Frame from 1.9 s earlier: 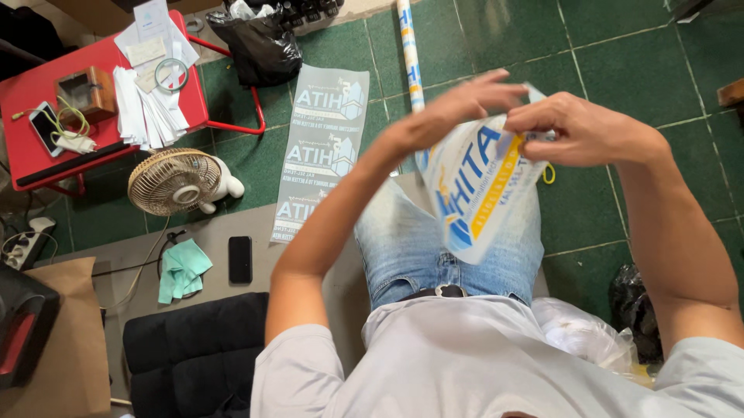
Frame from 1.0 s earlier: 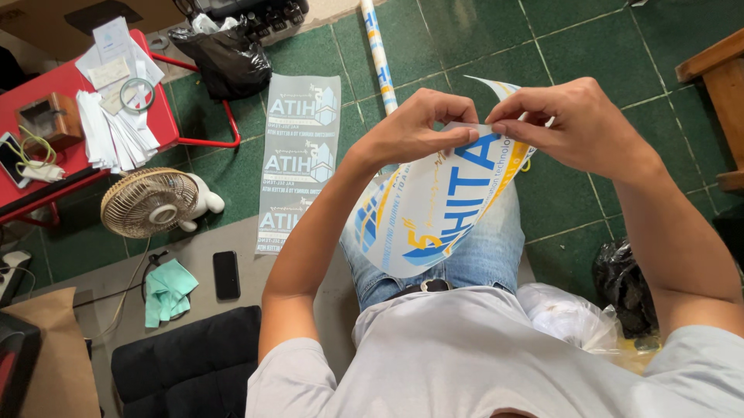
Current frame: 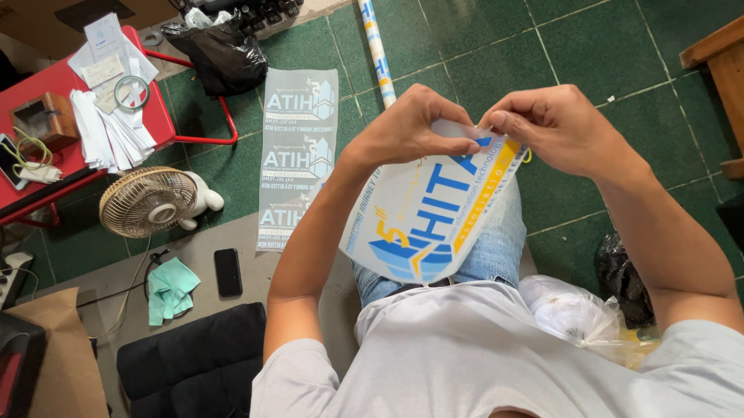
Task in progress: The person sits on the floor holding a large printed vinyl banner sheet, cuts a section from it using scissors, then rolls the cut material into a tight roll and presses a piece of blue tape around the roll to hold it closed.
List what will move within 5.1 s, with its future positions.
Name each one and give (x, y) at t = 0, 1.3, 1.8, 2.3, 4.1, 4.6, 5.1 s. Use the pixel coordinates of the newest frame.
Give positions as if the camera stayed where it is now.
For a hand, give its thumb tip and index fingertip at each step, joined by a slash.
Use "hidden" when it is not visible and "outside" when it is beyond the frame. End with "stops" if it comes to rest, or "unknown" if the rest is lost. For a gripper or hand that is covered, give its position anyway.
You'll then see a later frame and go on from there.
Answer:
printed HITA film sheet: (428, 209) (417, 202) (415, 208) (402, 206) hidden hidden hidden
left hand: (476, 150)/(474, 138) (474, 159)/(466, 146) (462, 130)/(466, 144) (460, 123)/(462, 138) unknown
right hand: (491, 124)/(484, 127) (484, 128)/(485, 140) (486, 139)/(483, 125) (483, 143)/(480, 128) (530, 161)/(524, 156) (533, 186)/(532, 199) (524, 189)/(517, 193)

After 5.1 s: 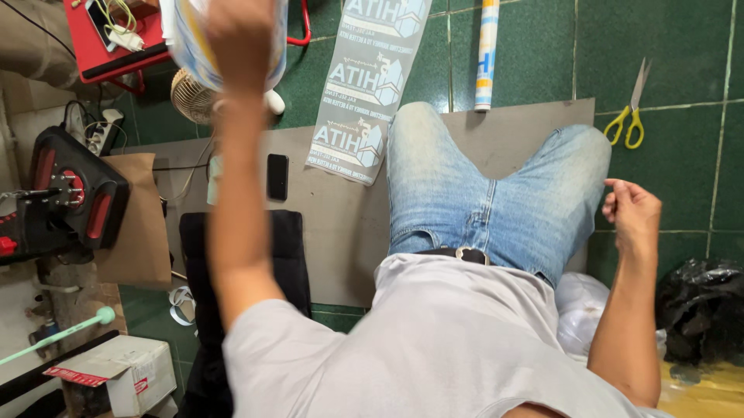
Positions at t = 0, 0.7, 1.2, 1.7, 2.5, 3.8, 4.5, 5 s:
rolled printed film: (487, 49) (487, 49) (487, 49) (487, 49) (492, 35) (480, 44) (479, 81) (500, 84)
right hand: (616, 179)/(605, 180) (622, 219)/(611, 224) (591, 243)/(592, 246) (579, 234)/(584, 240) (621, 188)/(631, 191) (508, 196)/(514, 156) (510, 201)/(505, 152) (500, 218)/(513, 148)

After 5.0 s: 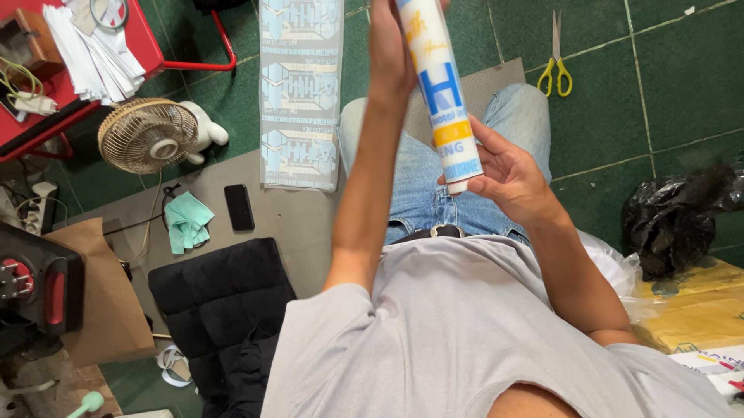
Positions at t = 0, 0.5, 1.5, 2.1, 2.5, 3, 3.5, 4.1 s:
rolled printed film: (432, 58) (452, 57) (451, 53) (447, 56) (449, 55) (453, 58) stops
left hand: outside/(438, 0) (455, 32)/outside (456, 32)/outside (452, 32)/outside (453, 30)/outside (457, 33)/outside stops
right hand: (467, 183)/(460, 115) (459, 184)/(473, 138) (458, 183)/(467, 161) (456, 185)/(461, 162) (456, 181)/(466, 157) (460, 185)/(468, 166) (458, 184)/(464, 162) (471, 169)/(466, 153)

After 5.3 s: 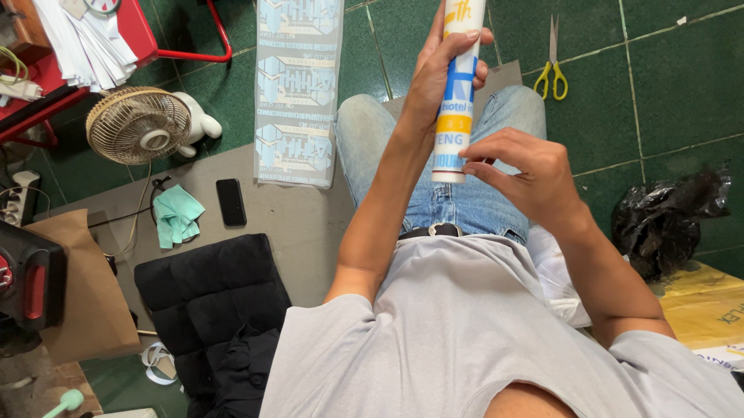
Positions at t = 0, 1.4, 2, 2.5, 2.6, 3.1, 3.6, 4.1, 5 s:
rolled printed film: (462, 56) (468, 55) (469, 55) (457, 50) (455, 48) (451, 48) (448, 47) (440, 37) (422, 41)
left hand: (468, 36)/outside (478, 29)/outside (478, 27)/outside (460, 13)/outside (455, 13)/outside (438, 8)/(460, 11) (431, 8)/(451, 16) outside/(427, 14) (401, 1)/(410, 15)
right hand: (469, 169)/(465, 153) (468, 161)/(471, 149) (467, 170)/(458, 154) (460, 167)/(463, 161) (458, 169)/(463, 163) (460, 172)/(469, 169) (458, 175)/(467, 175) (445, 203)/(456, 202) (548, 140)/(549, 161)

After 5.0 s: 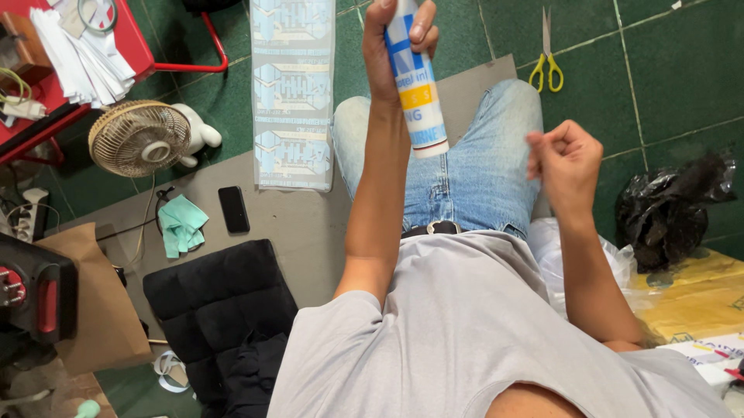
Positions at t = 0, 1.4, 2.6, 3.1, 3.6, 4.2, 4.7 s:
rolled printed film: (407, 39) (430, 34) (433, 31) (439, 29) stops
left hand: (384, 0)/(393, 14) outside/(420, 6) outside outside outside outside outside
right hand: (542, 131)/(545, 151) (453, 154)/(454, 133) stops

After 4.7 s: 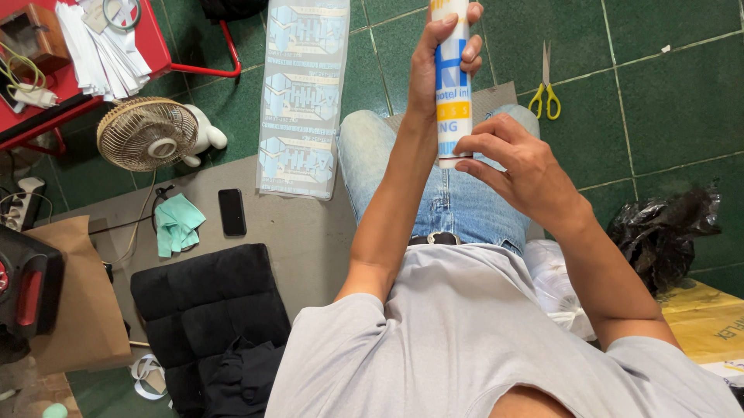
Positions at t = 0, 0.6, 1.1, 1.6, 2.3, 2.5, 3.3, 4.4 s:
rolled printed film: (452, 53) (452, 48) (454, 51) (460, 54) (462, 58) (464, 63) (455, 56) (438, 44)
left hand: (449, 20)/outside (449, 14)/outside (454, 18)/outside (460, 22)/(475, 6) (462, 27)/(480, 19) (466, 31)/(482, 20) (456, 17)/(479, 16) (436, 11)/outside

